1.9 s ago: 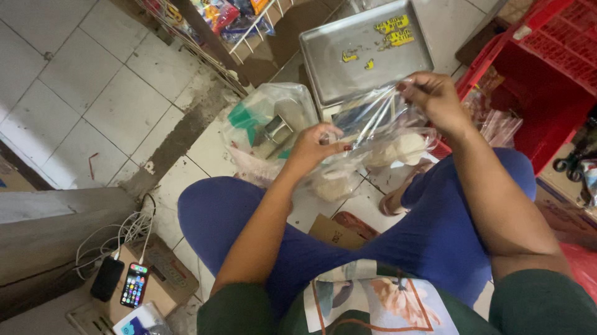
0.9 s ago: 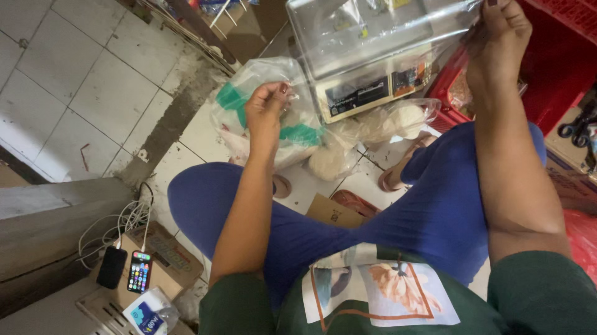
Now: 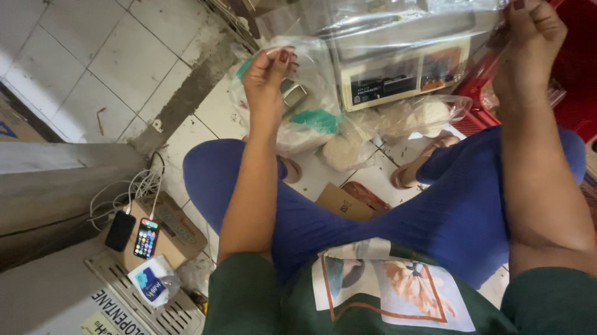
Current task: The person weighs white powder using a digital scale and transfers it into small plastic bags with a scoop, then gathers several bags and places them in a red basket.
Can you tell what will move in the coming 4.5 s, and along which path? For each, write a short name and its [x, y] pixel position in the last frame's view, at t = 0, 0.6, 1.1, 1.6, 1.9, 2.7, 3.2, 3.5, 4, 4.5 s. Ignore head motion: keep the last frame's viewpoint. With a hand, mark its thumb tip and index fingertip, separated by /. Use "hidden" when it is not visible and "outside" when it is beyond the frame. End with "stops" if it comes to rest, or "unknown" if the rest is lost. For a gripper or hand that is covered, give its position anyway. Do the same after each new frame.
small clear plastic bag: [392, 28] [386, 71] [384, 120] [384, 108] [382, 107] [380, 107] [378, 105] [381, 105] [380, 110] [385, 109]
left hand: [284, 55]/[289, 54] [316, 74]/[317, 65] [366, 121]/[366, 118] [361, 98]/[364, 106] [361, 95]/[366, 104] [361, 95]/[367, 101] [361, 95]/[366, 92] [365, 97]/[366, 100] [366, 97]/[367, 107] [376, 112]/[379, 110]
right hand: [517, 17]/[513, 28] [456, 41]/outside [371, 113]/[365, 85] [392, 73]/[393, 77] [391, 75]/[392, 78] [389, 78]/[390, 78] [387, 78]/[389, 79] [386, 79]/[389, 82] [386, 80]/[389, 83] [388, 73]/[389, 74]

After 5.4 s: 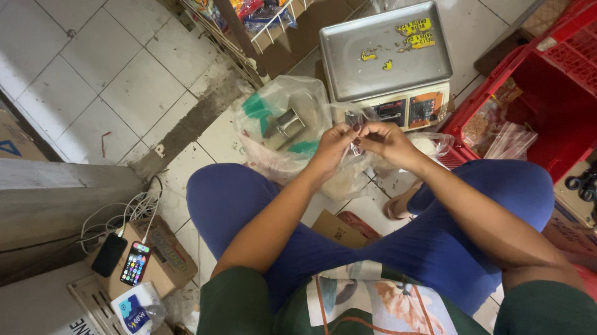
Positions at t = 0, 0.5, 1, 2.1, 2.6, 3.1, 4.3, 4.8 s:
small clear plastic bag: [354, 135] [368, 120] [363, 117] [365, 126] [352, 133] [371, 128] [363, 132] [369, 133]
left hand: [357, 128]/[356, 135] [348, 129]/[337, 135] [343, 126]/[335, 113] [354, 137]/[344, 126] [338, 118]/[341, 116] [352, 130]/[353, 123] [354, 136]/[353, 129] [361, 138]/[366, 129]
right hand: [358, 145]/[358, 144] [396, 110]/[395, 109] [399, 105]/[398, 103] [384, 118]/[379, 110] [357, 146]/[353, 140] [388, 123]/[383, 114] [370, 134]/[367, 117] [385, 125]/[381, 108]

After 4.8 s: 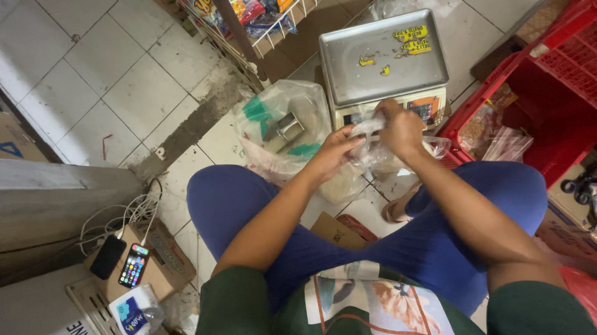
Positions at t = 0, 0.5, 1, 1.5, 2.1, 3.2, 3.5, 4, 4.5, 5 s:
small clear plastic bag: [368, 135] [357, 129] [361, 137] [361, 129] [362, 130] [357, 127] [352, 124] [236, 72] [235, 81] [233, 80]
left hand: [360, 140]/[364, 132] [342, 133]/[342, 120] [356, 145]/[363, 134] [348, 125]/[348, 118] [361, 140]/[360, 127] [342, 125]/[343, 121] [336, 121]/[336, 115] [207, 87]/[202, 77] [213, 94]/[211, 87] [210, 92]/[211, 87]
right hand: [384, 128]/[379, 110] [376, 132]/[379, 109] [374, 140]/[374, 119] [372, 129]/[381, 103] [363, 160]/[370, 140] [376, 123]/[373, 108] [378, 121]/[375, 106] [363, 124]/[359, 111] [277, 132]/[278, 122] [269, 138]/[269, 131]

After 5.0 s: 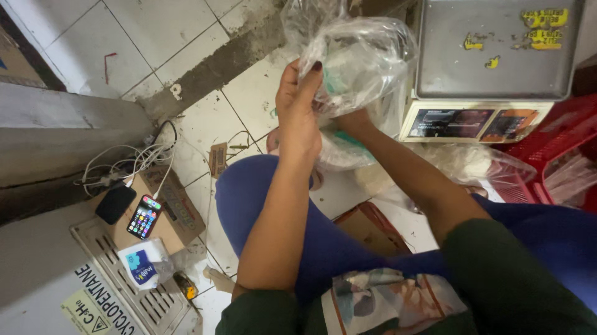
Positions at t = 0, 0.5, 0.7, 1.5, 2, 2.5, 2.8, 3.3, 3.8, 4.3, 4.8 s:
small clear plastic bag: [353, 61] [349, 56] [352, 57] [345, 65] [342, 67] [374, 68] [380, 85] [363, 93] [313, 95] [318, 84] [309, 89]
metal scoop: hidden hidden hidden [365, 108] [428, 105] [412, 99] [396, 95] [378, 91] [375, 95] [370, 100] [365, 105]
left hand: [315, 71]/[314, 61] [309, 69]/[308, 58] [310, 70]/[310, 57] [316, 74]/[311, 64] [355, 67]/[343, 55] [382, 82]/[380, 68] [376, 79]/[381, 65] [342, 72]/[352, 68] [291, 81]/[292, 70] [283, 74]/[291, 66] [272, 74]/[282, 64]
right hand: [329, 112]/[331, 102] [330, 99]/[332, 92] [326, 109]/[328, 102] [395, 101]/[392, 103] [473, 96]/[463, 102] [430, 99]/[440, 88] [404, 93]/[420, 88] [397, 84]/[416, 74] [383, 102]/[403, 86] [337, 110]/[341, 101] [334, 114]/[336, 115]

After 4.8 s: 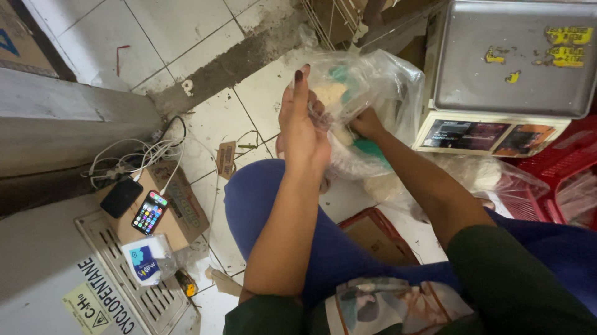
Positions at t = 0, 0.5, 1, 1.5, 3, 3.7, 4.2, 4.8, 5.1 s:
small clear plastic bag: [334, 93] [347, 101] [376, 109] [402, 117] [314, 102] [322, 112] [344, 115] [391, 124] [392, 128]
metal scoop: [378, 111] [373, 114] [461, 113] [421, 118] hidden [347, 120] [407, 106] [424, 115] [425, 109]
left hand: [300, 77]/[308, 67] [321, 82]/[319, 89] [350, 86]/[351, 92] [390, 91]/[399, 91] [276, 91]/[285, 76] [288, 96]/[296, 78] [321, 97]/[329, 86] [373, 97]/[380, 98] [375, 96]/[383, 95]
right hand: [346, 118]/[347, 119] [398, 107]/[393, 111] [512, 103]/[498, 104] [429, 117]/[445, 110] [339, 117]/[340, 113] [363, 107]/[362, 116] [442, 100]/[433, 99] [461, 102]/[473, 103] [464, 93]/[467, 98]

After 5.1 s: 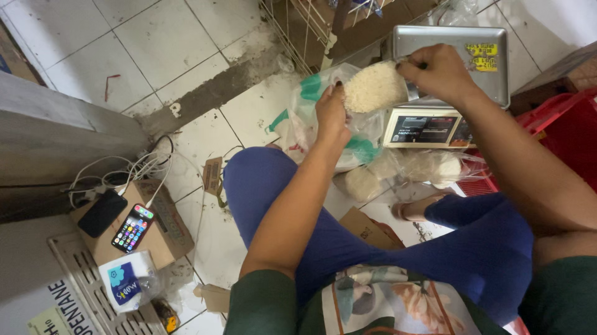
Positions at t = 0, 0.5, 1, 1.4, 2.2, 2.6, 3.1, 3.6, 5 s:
small clear plastic bag: [356, 110] [364, 108] [360, 109] [332, 97] [301, 85] [313, 93] [323, 96] [345, 104] [345, 107]
metal scoop: [378, 87] [370, 94] [376, 78] [369, 111] hidden hidden [381, 111] [393, 88] hidden
left hand: [339, 83]/[346, 84] [348, 85]/[354, 88] [340, 82]/[345, 89] [301, 78]/[309, 73] [273, 73]/[280, 67] [285, 77]/[292, 72] [298, 75]/[305, 79] [324, 78]/[325, 91] [326, 81]/[325, 88]
right hand: [403, 67]/[407, 75] [381, 82]/[396, 80] [395, 68]/[408, 62] [375, 122]/[395, 109] [315, 125]/[316, 118] [338, 119]/[339, 112] [407, 102]/[401, 107] [416, 78]/[429, 82] [363, 95]/[361, 101]

